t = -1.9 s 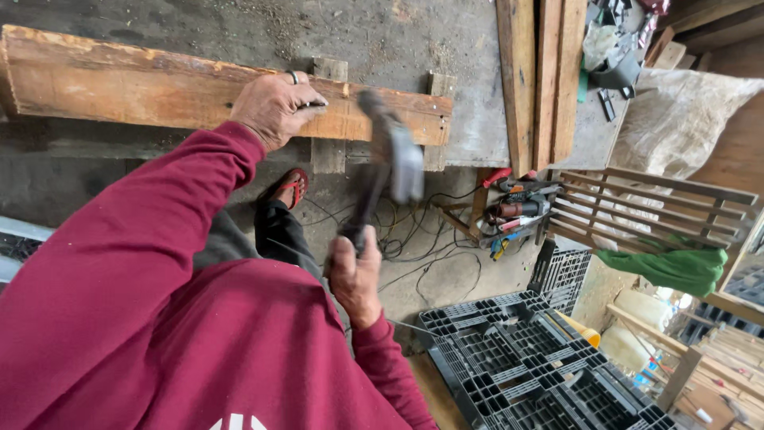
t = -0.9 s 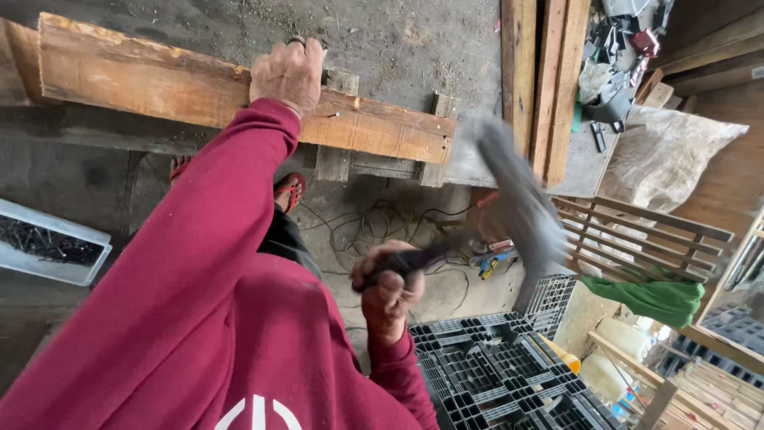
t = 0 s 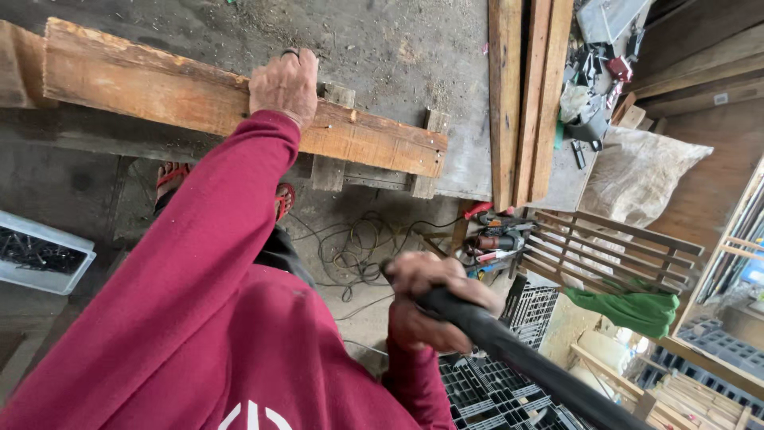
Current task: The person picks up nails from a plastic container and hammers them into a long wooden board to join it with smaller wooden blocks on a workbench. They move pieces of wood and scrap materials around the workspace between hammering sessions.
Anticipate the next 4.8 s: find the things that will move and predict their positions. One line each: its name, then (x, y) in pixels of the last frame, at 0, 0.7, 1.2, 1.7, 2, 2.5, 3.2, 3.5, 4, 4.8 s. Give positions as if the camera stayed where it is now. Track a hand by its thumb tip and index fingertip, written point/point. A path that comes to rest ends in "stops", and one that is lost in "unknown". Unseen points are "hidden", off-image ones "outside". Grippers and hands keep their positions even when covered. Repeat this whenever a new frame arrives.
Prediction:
claw hammer with black handle: (525, 358) (369, 200) (369, 182) (351, 180) (353, 194) (340, 210) (338, 215) (357, 213) (459, 278) (376, 207)
long orange-brown wooden board: (245, 103) (250, 104) (247, 97) (245, 101) (259, 114) (259, 114) (259, 114) (259, 114) (258, 117) (260, 120)
bunch of dark nails: hidden hidden hidden hidden (290, 37) (289, 125) (287, 136) hidden hidden hidden
left hand: (304, 65)/(300, 69) (302, 57)/(302, 54) (300, 45)/(296, 52) (313, 55)/(303, 59) (300, 40)/(302, 45) (304, 133)/(304, 130) (304, 140)/(304, 131) (288, 84)/(282, 89) (275, 72)/(241, 90) (250, 85)/(238, 82)
right hand: (405, 294)/(398, 266) (359, 229)/(358, 238) (353, 228)/(354, 234) (335, 230)/(336, 240) (340, 236)/(337, 246) (325, 251)/(322, 259) (317, 259)/(315, 261) (333, 263)/(329, 265) (386, 317)/(372, 287) (356, 253)/(349, 257)

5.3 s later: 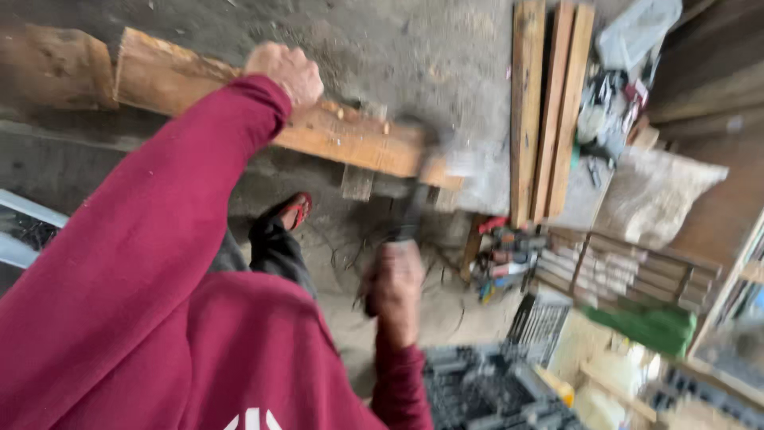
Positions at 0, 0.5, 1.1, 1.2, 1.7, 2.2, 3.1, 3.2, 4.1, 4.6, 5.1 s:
claw hammer with black handle: (415, 201) (412, 184) (366, 195) (362, 190) (214, 186) (178, 41) (354, 5) outside (331, 11) stops
long orange-brown wooden board: (290, 117) (291, 113) (290, 107) (296, 105) (312, 113) (312, 113) (312, 113) (312, 113) (306, 124) (298, 119) (290, 112)
square brown wooden block: (62, 69) (62, 69) (62, 69) (62, 69) (62, 69) (62, 69) (149, 94) (149, 92) hidden hidden hidden
left hand: (294, 87)/(286, 80) (295, 84)/(283, 79) (301, 66)/(296, 69) (305, 54)/(301, 62) outside outside (125, 133)/(108, 35) (134, 136)/(117, 41) (93, 86)/(81, 83) (89, 82)/(85, 80) (89, 82)/(84, 80)
right hand: (392, 255)/(384, 255) (389, 242)/(381, 245) (353, 234)/(353, 243) (350, 231)/(352, 242) (234, 232)/(256, 215) (200, 147)/(227, 120) (385, 96)/(391, 68) (389, 66)/(396, 31) (164, 124)/(177, 66) (153, 122)/(166, 69) (151, 122)/(164, 68)

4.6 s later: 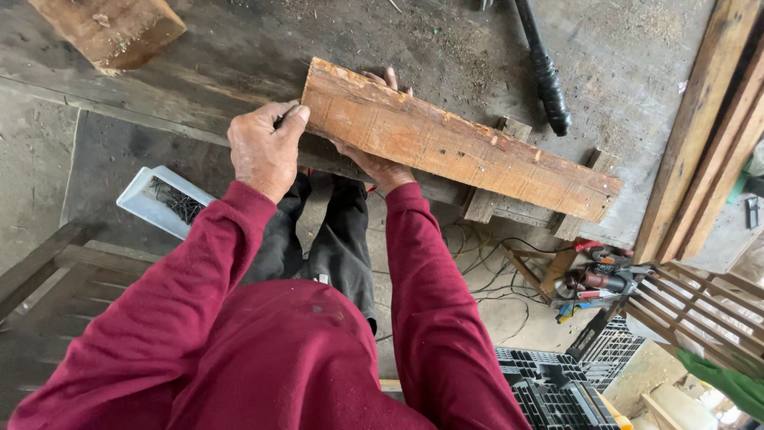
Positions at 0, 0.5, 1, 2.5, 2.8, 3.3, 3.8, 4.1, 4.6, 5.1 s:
claw hammer with black handle: (535, 45) (535, 45) (535, 45) (526, 43) (525, 54) (441, 180) (364, 206) (358, 196) (371, 193) (377, 201)
long orange-brown wooden board: (456, 146) (456, 141) (449, 141) (439, 148) (435, 152) (449, 142) (463, 125) stops
bunch of dark nails: (279, 121) (281, 117) (280, 123) hidden hidden hidden (276, 116) (257, 159) (293, 134) (313, 96)
left hand: (303, 109)/(295, 103) (304, 108)/(295, 103) (302, 107)/(294, 105) (312, 133)/(298, 139) (305, 131)/(290, 138) (296, 122)/(283, 130) (278, 95)/(288, 107) (252, 118)/(274, 118) (308, 89)/(305, 103) (350, 83)/(345, 76)
right hand: (324, 134)/(345, 84) (323, 134)/(344, 83) (324, 137)/(345, 84) (511, 112)/(531, 88) (536, 106)/(560, 87) (437, 245)/(438, 244) (351, 258)/(360, 260) (348, 254)/(356, 256) (354, 253)/(362, 253) (364, 257)/(373, 256)

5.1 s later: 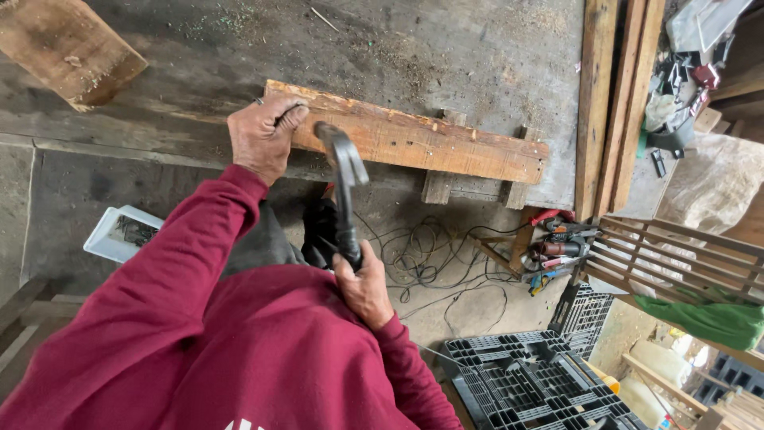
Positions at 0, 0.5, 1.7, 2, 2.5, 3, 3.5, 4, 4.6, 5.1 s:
claw hammer with black handle: (344, 201) (376, 200) (363, 186) (359, 184) (366, 190) (407, 174) (420, 181) (412, 165) (462, 187) (359, 190)
long orange-brown wooden board: (406, 137) (406, 137) (406, 137) (412, 134) (408, 140) (400, 147) (397, 144) (394, 145) (396, 151) (401, 153)
left hand: (309, 108)/(303, 102) (309, 120)/(306, 110) (281, 99)/(266, 103) (289, 114)/(269, 103) (256, 65)/(253, 81) (252, 66)/(243, 81) (251, 68)/(243, 82) (246, 66)/(242, 86) (242, 74)/(240, 92) (246, 74)/(245, 88)
right hand: (339, 254)/(346, 252) (359, 251)/(357, 251) (353, 238)/(352, 244) (349, 234)/(349, 240) (364, 238)/(365, 248) (396, 224)/(390, 232) (405, 234)/(403, 243) (397, 235)/(393, 234) (410, 247)/(403, 231) (365, 230)/(368, 234)

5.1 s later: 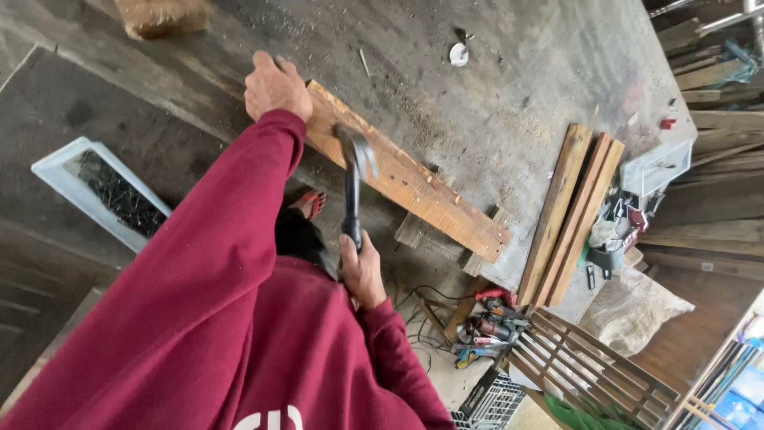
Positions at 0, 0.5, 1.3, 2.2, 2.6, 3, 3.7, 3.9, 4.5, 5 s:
claw hammer with black handle: (352, 197) (356, 193) (343, 187) (353, 189) (351, 180) (348, 184) (540, 233) (466, 265) (360, 183) (351, 180)
long orange-brown wooden board: (400, 177) (393, 160) (393, 160) (393, 160) (393, 160) (393, 155) (390, 151) (391, 157) stops
left hand: (281, 59)/(275, 71) (206, 112)/(212, 100) (274, 87)/(275, 92) (301, 102)/(307, 91) (301, 106)/(306, 87) (267, 125)/(293, 54) (276, 120)/(301, 68) stops
right hand: (347, 236)/(348, 241) (345, 236)/(342, 240) (335, 235)/(336, 242) (341, 231)/(342, 240) (333, 230)/(335, 240) (329, 230)/(328, 242) (395, 262)/(380, 249) (354, 232)/(350, 227) (339, 216)/(334, 231) (330, 214)/(331, 221)

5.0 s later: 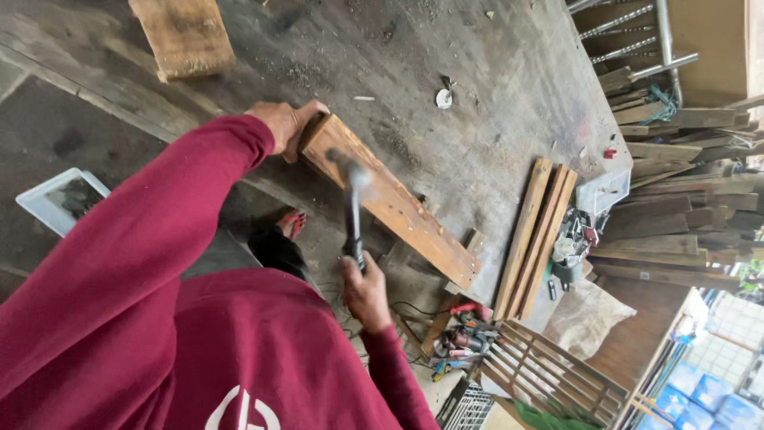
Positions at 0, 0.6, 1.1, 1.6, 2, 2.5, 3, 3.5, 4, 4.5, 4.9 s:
claw hammer with black handle: (353, 217) (404, 192) (363, 227) (437, 179) (444, 174) stops
long orange-brown wooden board: (392, 203) (388, 197) (403, 213) (407, 208) (405, 213) (437, 95) outside outside outside hidden hidden
left hand: (290, 162)/(319, 117) (294, 167)/(319, 120) (299, 168)/(329, 119) (311, 164)/(294, 153) (384, 209)/(377, 218) (453, 101)/(450, 104) (359, 60)/(346, 61) (364, 60)/(350, 62) (373, 48)/(367, 44) outside outside
right hand: (352, 254)/(349, 259) (380, 256)/(375, 263) (345, 274)/(342, 281) (460, 234)/(471, 225) (467, 237)/(477, 224) (466, 211)/(462, 215) outside outside outside outside outside

